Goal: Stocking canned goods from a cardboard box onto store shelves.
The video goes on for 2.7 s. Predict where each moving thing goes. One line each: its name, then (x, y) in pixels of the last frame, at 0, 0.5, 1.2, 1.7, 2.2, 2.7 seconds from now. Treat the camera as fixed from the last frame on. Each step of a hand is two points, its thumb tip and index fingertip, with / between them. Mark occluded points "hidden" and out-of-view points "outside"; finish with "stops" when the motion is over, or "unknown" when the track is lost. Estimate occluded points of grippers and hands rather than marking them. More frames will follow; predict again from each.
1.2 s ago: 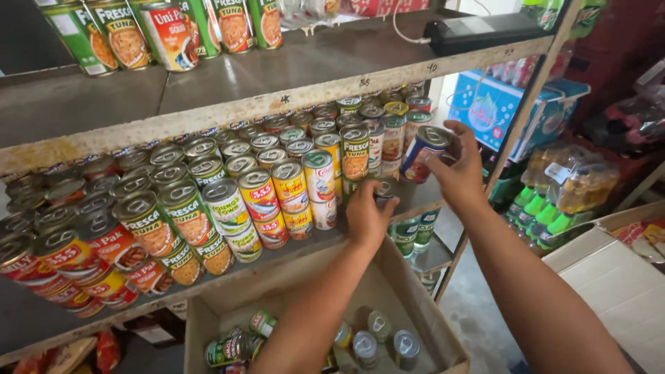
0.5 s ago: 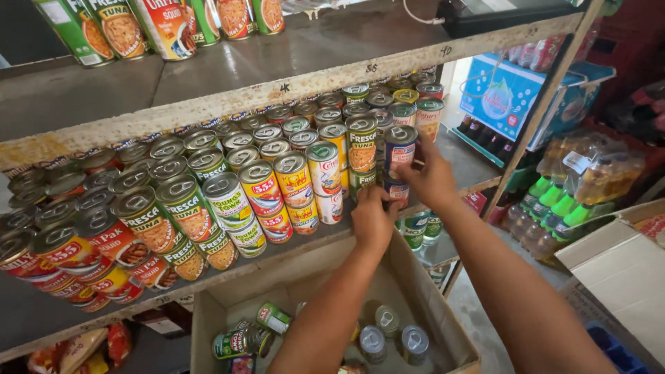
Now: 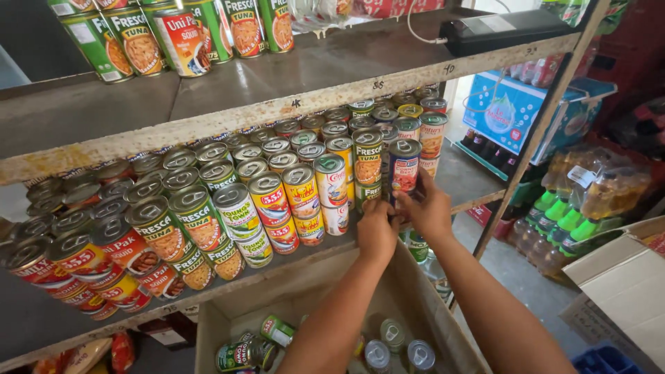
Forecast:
blue can with red label: (404, 166) (419, 158) (425, 158) (425, 158) hidden hidden
blue can with red label: (400, 205) (414, 195) (420, 190) (421, 197) (421, 197) hidden
left hand: (400, 217)/(390, 212) (396, 225)/(406, 204) (400, 227)/(410, 211) (392, 264)/(400, 253) (348, 361)/(359, 330) (347, 349)/(353, 323)
right hand: (395, 193)/(414, 163) (409, 184)/(433, 159) (416, 189)/(437, 167) (404, 262)/(412, 242) (396, 345)/(384, 318) (392, 342)/(389, 309)

